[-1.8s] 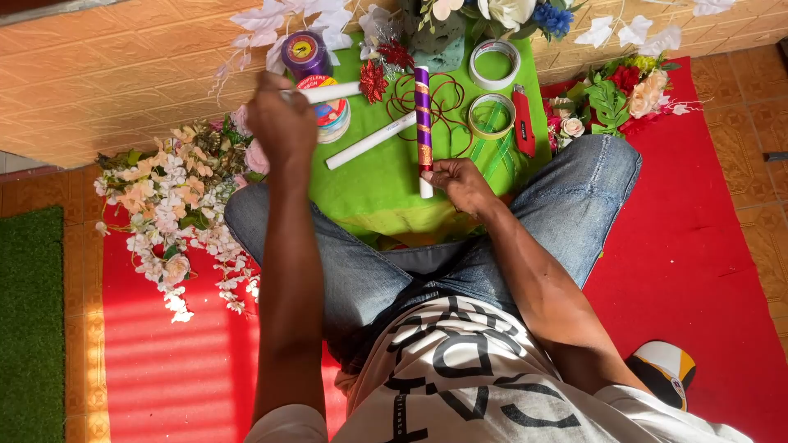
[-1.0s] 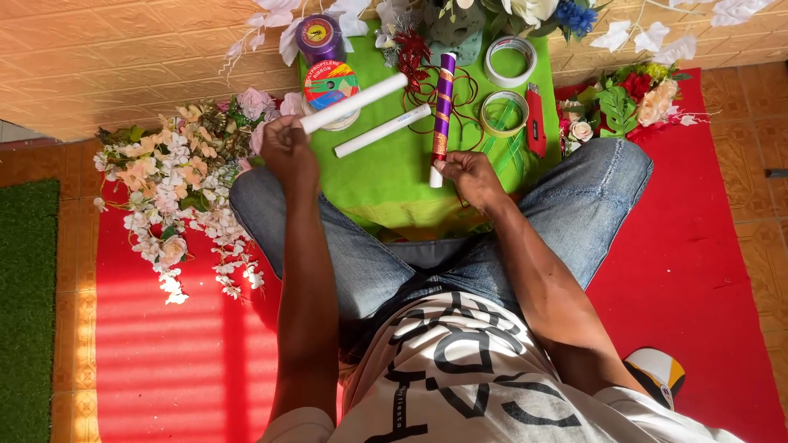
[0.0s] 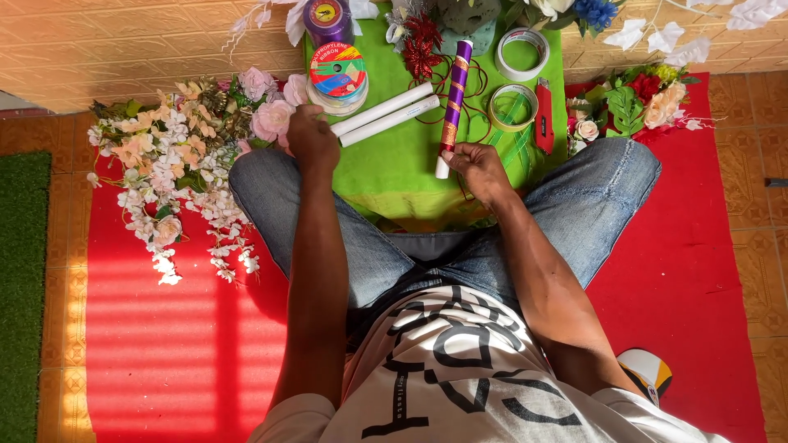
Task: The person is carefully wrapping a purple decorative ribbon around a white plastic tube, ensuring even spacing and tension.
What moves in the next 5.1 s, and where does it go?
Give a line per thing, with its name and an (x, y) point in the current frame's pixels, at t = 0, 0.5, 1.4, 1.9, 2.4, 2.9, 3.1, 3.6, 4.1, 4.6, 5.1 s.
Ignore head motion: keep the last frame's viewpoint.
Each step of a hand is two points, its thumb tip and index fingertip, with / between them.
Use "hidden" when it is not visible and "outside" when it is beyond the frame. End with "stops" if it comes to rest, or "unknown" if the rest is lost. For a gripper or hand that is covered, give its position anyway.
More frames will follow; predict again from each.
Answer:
purple ribbon-wrapped tube: (453, 108) (452, 110) (460, 100) (456, 98) (453, 93) (463, 104) (465, 97) (463, 92) (475, 95) stops
thin red cord: (467, 94) (466, 91) (474, 94) (472, 93) (471, 92) (456, 86) stops
left hand: (318, 121)/(321, 112) (376, 135)/(370, 110) (446, 163)/(436, 144) (440, 153)/(438, 141) (434, 148)/(436, 134) (428, 144)/(433, 140) (432, 146)/(435, 140) (431, 148)/(437, 143) (434, 146)/(438, 151) (428, 144)/(436, 153) (438, 151)/(442, 155)
right hand: (443, 154)/(441, 156) (441, 155)/(440, 160) (442, 148)/(437, 149) (442, 143)/(437, 143) (444, 140)/(437, 138) (445, 141)/(440, 146) (446, 139)/(446, 146) (445, 143)/(442, 136) (444, 146)/(442, 140) (435, 148)/(431, 140) (435, 144)/(431, 139)

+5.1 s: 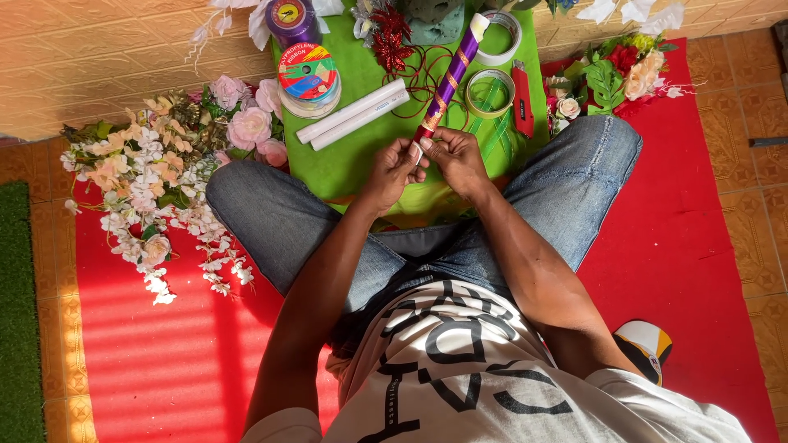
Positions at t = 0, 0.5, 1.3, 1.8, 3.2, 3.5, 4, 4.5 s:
purple ribbon-wrapped tube: (447, 87) (445, 86) (445, 85) (437, 77) (428, 88) (428, 91) (424, 87) (454, 105)
thin red cord: (428, 79) (429, 79) (429, 79) (425, 79) (445, 77) (446, 75) (443, 74) (436, 77)
left hand: (416, 146)/(421, 150) (404, 139)/(418, 153) (425, 153)/(418, 139) (415, 144)/(414, 137) (408, 144)/(415, 150) (406, 141)/(415, 149) (400, 137)/(408, 139) (410, 144)/(411, 143)
right hand: (412, 140)/(408, 135) (415, 138)/(409, 132) (418, 137)/(414, 132) (419, 133)/(414, 128) (409, 148)/(405, 139) (412, 148)/(405, 137) (420, 143)/(418, 127) (499, 94)/(498, 73)

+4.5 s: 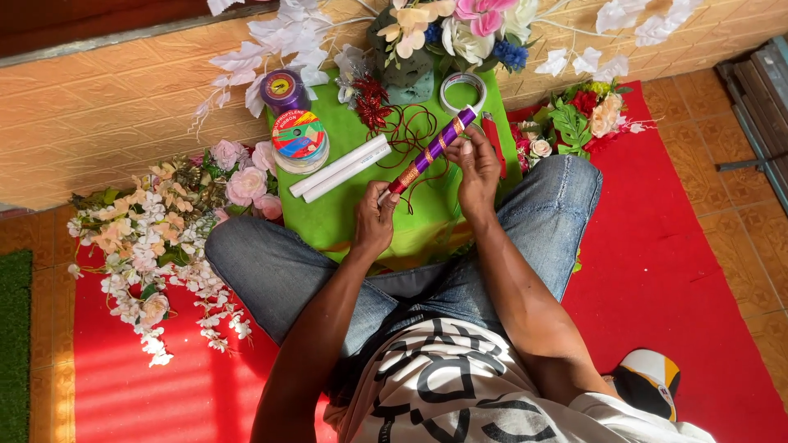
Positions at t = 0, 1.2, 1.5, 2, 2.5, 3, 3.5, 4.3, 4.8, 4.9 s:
purple ribbon-wrapped tube: (428, 155) (439, 165) (439, 165) (433, 157) (379, 131) (398, 137) (399, 136) (399, 140) (412, 142) (411, 142)
left hand: (392, 192)/(393, 191) (400, 197)/(398, 193) (400, 197)/(397, 193) (396, 194)/(397, 192) (367, 179)/(375, 184) (379, 183)/(386, 186) (381, 182)/(387, 188) (380, 186)/(394, 195) stops
right hand: (467, 144)/(465, 126) (487, 146)/(472, 142) (483, 145)/(472, 138) (477, 142)/(467, 132) (400, 189)/(395, 180) (399, 190)/(397, 198) (399, 190)/(397, 186) stops

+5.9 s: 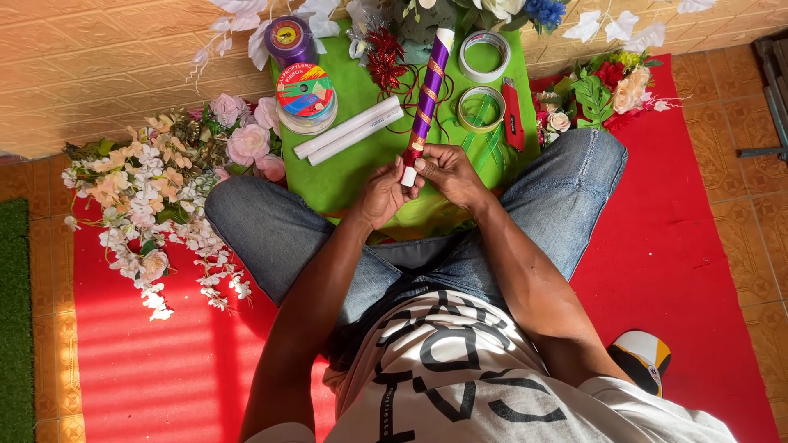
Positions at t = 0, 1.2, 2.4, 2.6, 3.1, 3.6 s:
thin red cord: (414, 95) (420, 97) (416, 98) (411, 97) (433, 105) (429, 111)
left hand: (403, 156)/(415, 168) (414, 160)/(411, 156) (418, 170)/(413, 159) (421, 170)/(414, 158) (420, 168)/(414, 148) (409, 163)/(405, 143)
right hand: (405, 163)/(398, 159) (412, 155)/(406, 152) (411, 158)/(406, 155) (415, 158)/(409, 155) (412, 156)/(403, 163) (431, 148)/(432, 133)

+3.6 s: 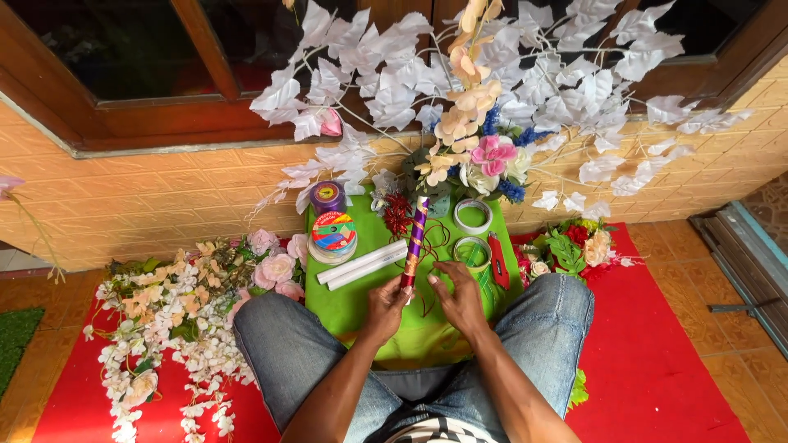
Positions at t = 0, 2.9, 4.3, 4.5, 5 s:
right hand: (431, 275)/(431, 264) (459, 359)/(436, 404) (404, 288)/(423, 252) (407, 288)/(421, 254) (409, 284)/(411, 266)

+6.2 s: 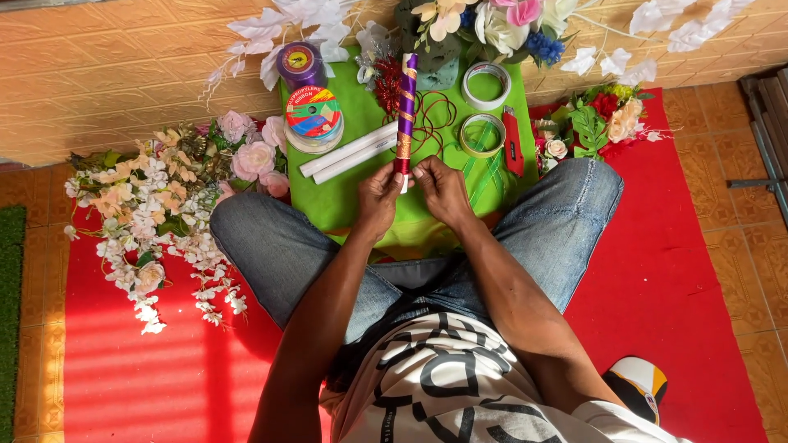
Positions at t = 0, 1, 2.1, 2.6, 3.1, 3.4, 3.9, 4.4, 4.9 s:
right hand: (414, 171)/(413, 175) (405, 170)/(400, 161) (408, 177)/(408, 173) (405, 172)/(400, 170) stops

